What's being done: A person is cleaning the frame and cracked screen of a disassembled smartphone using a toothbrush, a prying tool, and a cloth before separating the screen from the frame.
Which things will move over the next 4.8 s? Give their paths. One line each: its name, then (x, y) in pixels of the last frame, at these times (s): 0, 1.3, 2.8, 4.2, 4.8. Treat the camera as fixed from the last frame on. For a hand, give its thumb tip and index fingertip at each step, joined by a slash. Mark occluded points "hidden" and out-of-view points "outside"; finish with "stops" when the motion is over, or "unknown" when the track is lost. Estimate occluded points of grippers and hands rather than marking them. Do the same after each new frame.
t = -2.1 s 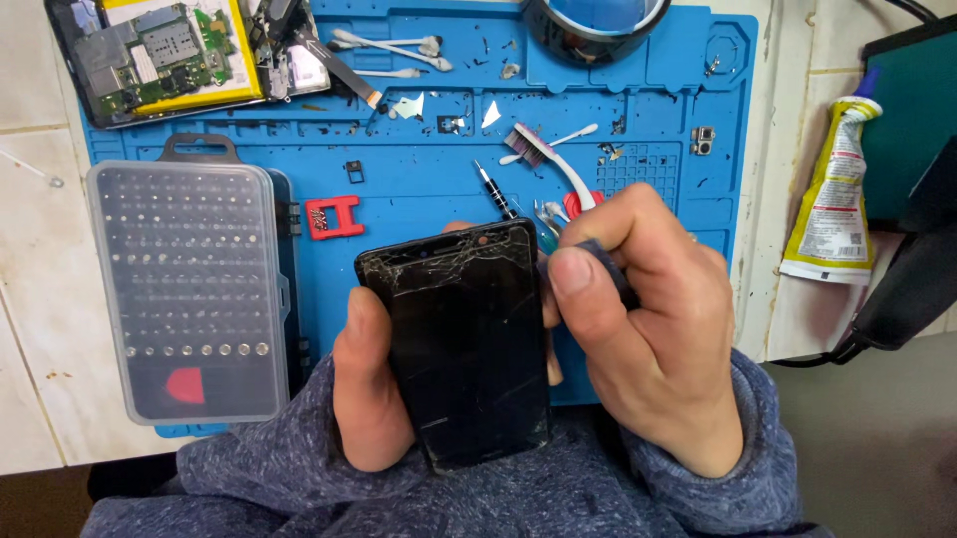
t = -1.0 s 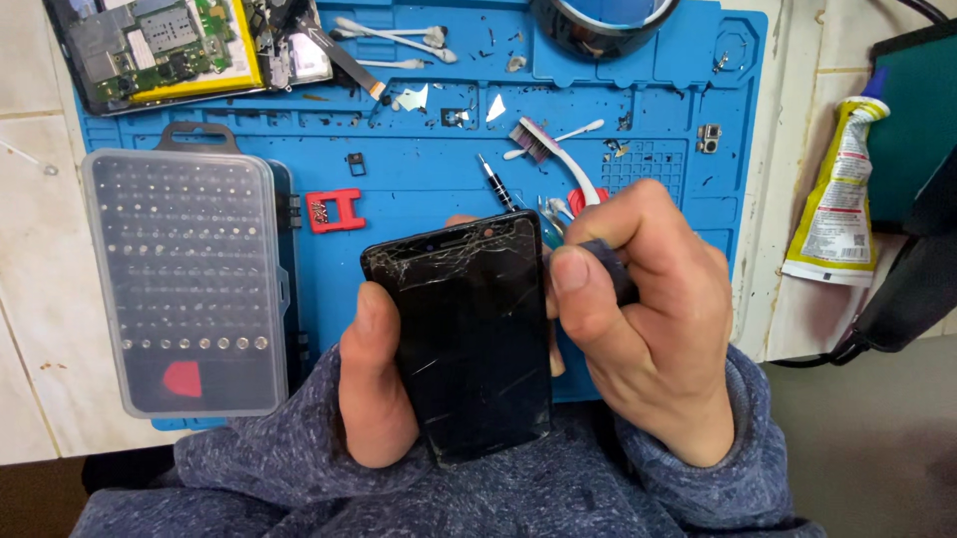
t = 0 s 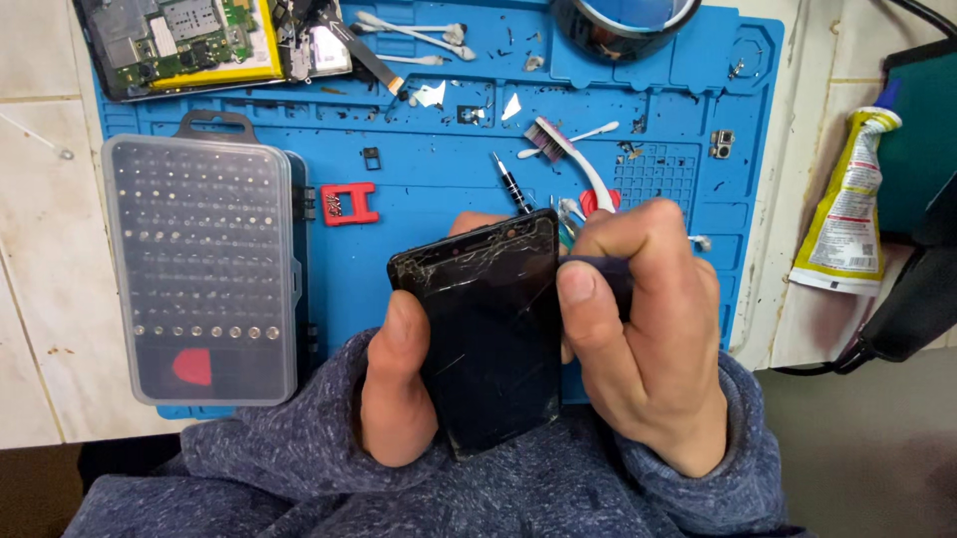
cracked smartphone screen with frame: (486, 327) (499, 342) (483, 325) (472, 311) (469, 323)
thin blue-gray plastic prying sheet: (606, 276) (604, 298) (583, 274) (571, 300) (567, 332)
left hand: (404, 305)/(534, 265) (437, 354)/(530, 285) (387, 241)/(547, 229) (378, 216)/(529, 178) (373, 209)/(528, 176)
right hand: (575, 270)/(581, 274) (569, 290)/(584, 291) (567, 281)/(577, 313) (546, 303)/(561, 330) (548, 338)/(575, 367)

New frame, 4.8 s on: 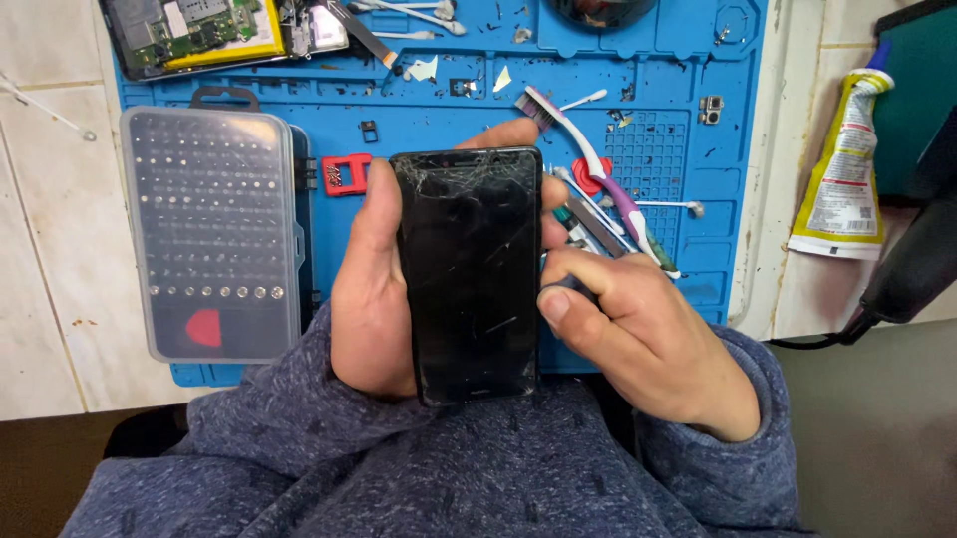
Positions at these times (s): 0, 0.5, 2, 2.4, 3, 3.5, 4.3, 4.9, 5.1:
cracked smartphone screen with frame: (471, 275) (466, 259) (478, 253) (476, 241) (481, 254) (479, 249) (502, 262) (502, 263) (521, 274)
thin blue-gray plastic prying sheet: (568, 290) (567, 296) (581, 344) (589, 343) (594, 349) (594, 356) (590, 309) (591, 311) (611, 310)
left hand: (377, 163)/(525, 132) (369, 145)/(511, 104) (378, 127)/(534, 90) (362, 118)/(516, 70) (379, 128)/(538, 89) (376, 118)/(532, 78) (426, 136)/(565, 124) (429, 134)/(566, 120) (451, 138)/(592, 138)
right hand: (549, 293)/(577, 326) (574, 305)/(572, 337) (563, 358)/(586, 386) (596, 354)/(596, 385) (568, 356)/(586, 376) (575, 363)/(590, 396) (572, 314)/(581, 350) (571, 318)/(593, 355) (596, 315)/(613, 360)

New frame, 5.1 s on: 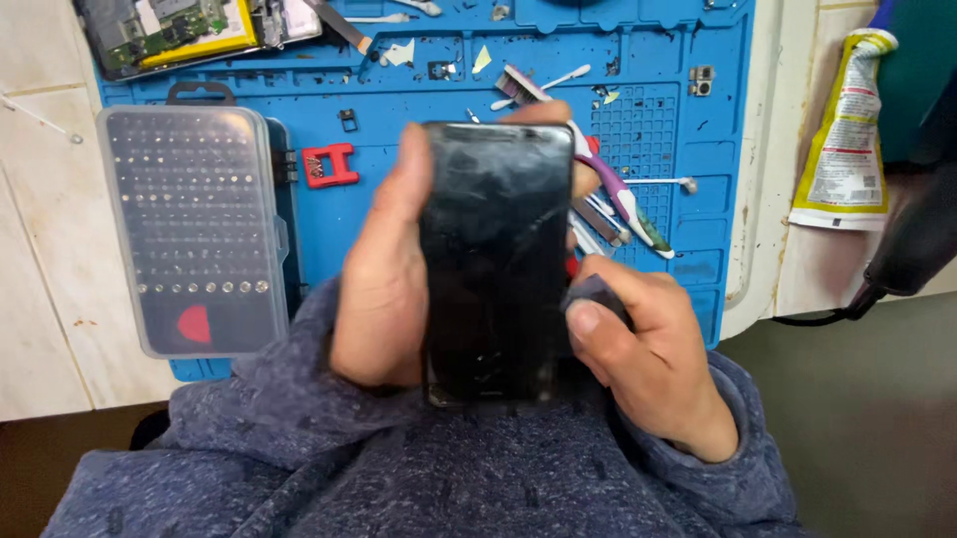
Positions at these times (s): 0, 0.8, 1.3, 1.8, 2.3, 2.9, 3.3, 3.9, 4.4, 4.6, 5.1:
cracked smartphone screen with frame: (493, 262) (438, 219) (432, 217) (427, 215) (427, 214) (428, 214) (429, 215) (446, 228) (458, 230) (455, 232) (471, 242)
thin blue-gray plastic prying sheet: (594, 294) (605, 323) (598, 326) (595, 315) (593, 316) (591, 312) (592, 312) (577, 309) stops
left hand: (412, 126)/(562, 118) (307, 109)/(458, 41) (292, 121)/(452, 41) (287, 131)/(448, 43) (291, 131)/(448, 39) (292, 133)/(450, 43) (297, 134)/(452, 42) (336, 127)/(483, 67) (360, 137)/(504, 83) (346, 121)/(500, 74) (373, 129)/(522, 93)
right hand: (576, 300)/(599, 346) (577, 327)/(572, 337) (557, 325)/(578, 338) (553, 310)/(569, 327) (554, 308)/(570, 328) (553, 300)/(571, 317) (554, 300)/(571, 318) (544, 307)/(568, 320) (542, 296)/(559, 316) (555, 317)/(569, 325) (553, 311)/(564, 334)

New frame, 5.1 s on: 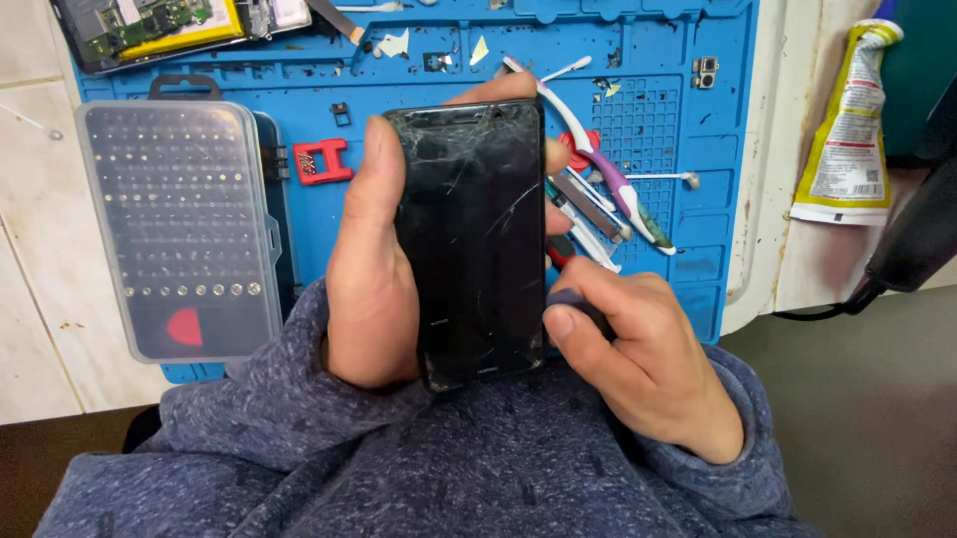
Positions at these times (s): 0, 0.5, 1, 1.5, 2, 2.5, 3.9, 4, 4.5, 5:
cracked smartphone screen with frame: (473, 244) (481, 253) (501, 264) (487, 265) (480, 265) (473, 257) (461, 235) (464, 235) (480, 243) (518, 288)
thin blue-gray plastic prying sheet: (577, 306) (575, 288) (587, 268) (578, 225) (562, 233) (558, 267) (570, 345) (573, 352) (571, 325) (622, 268)
left hand: (370, 127)/(524, 88) (393, 130)/(547, 104) (433, 131)/(569, 124) (406, 118)/(556, 121) (399, 112)/(546, 120) (384, 111)/(530, 105) (343, 101)/(474, 69) (345, 96)/(485, 68) (387, 91)/(524, 92) (463, 136)/(597, 166)
right hand: (555, 312)/(566, 334) (568, 302)/(592, 328) (578, 277)/(600, 310) (576, 233)/(587, 270) (570, 237)/(591, 265) (561, 251)/(591, 280) (555, 324)/(584, 342) (558, 328)/(586, 344) (553, 318)/(566, 337) (598, 266)/(591, 275)

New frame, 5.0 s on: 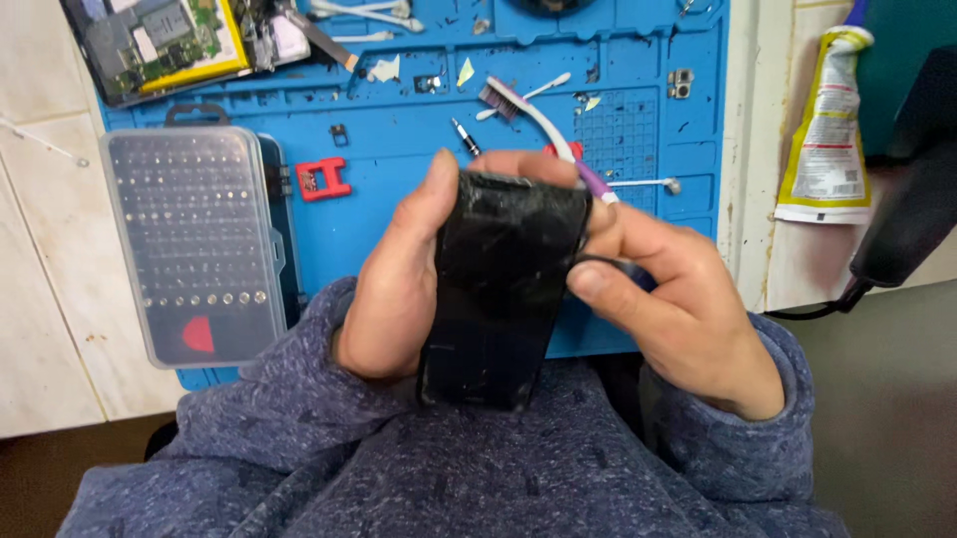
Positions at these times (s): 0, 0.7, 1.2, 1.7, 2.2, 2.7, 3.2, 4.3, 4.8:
cracked smartphone screen with frame: (499, 291) (527, 224) (542, 237) (549, 234) (506, 230) (498, 219) (472, 181) (478, 297) (476, 262)
thin blue-gray plastic prying sheet: (604, 272) (631, 263) (666, 269) (668, 257) (597, 290) (594, 312) (603, 293) (673, 384) (666, 359)
left hand: (445, 156)/(567, 179) (591, 278)/(500, 94) (570, 289)/(532, 127) (603, 313)/(533, 114) (502, 199)/(459, 77) (490, 191)/(441, 66) (468, 203)/(342, 64) (388, 329)/(441, 256) (526, 280)/(422, 225)
right hand: (580, 271)/(577, 280) (599, 248)/(611, 272) (629, 252)/(631, 272) (644, 235)/(648, 267) (549, 281)/(571, 307) (533, 311)/(553, 327) (544, 280)/(567, 291) (646, 328)/(648, 326) (602, 302)/(639, 296)

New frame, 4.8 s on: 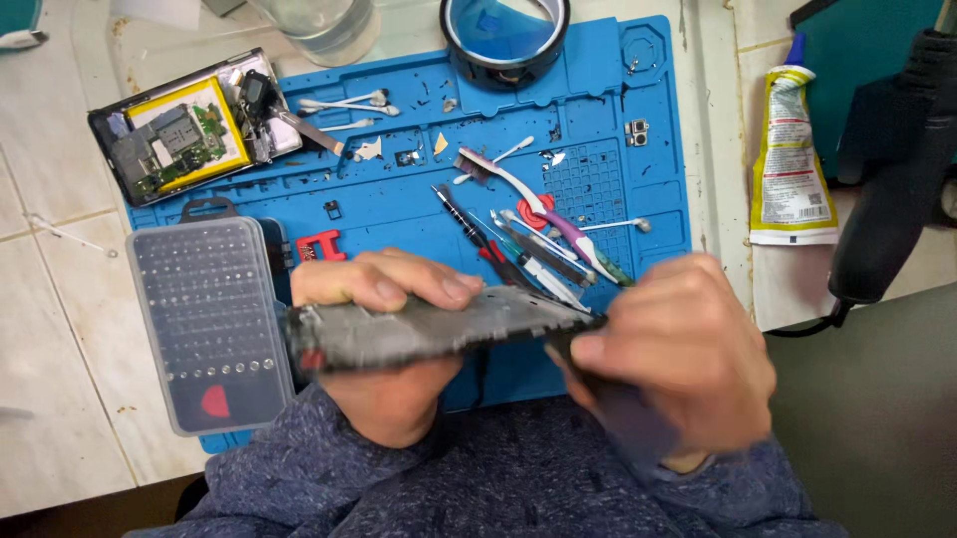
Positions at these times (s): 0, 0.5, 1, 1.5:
cracked smartphone screen with frame: (434, 329) (370, 249) (324, 242) (375, 307)
thin blue-gray plastic prying sheet: (616, 403) (516, 269) (474, 254) (488, 358)
purple and white toothbrush: (544, 214) (544, 214) (544, 214) (521, 177)
red and black precision screwdriver: (486, 250) (486, 250) (486, 250) (509, 212)
left hand: (480, 341)/(383, 301) (378, 273)/(313, 188) (326, 293)/(288, 201) (355, 317)/(281, 214)
right hand: (556, 353)/(587, 345) (567, 298)/(585, 300) (455, 381)/(457, 337) (481, 317)/(481, 281)

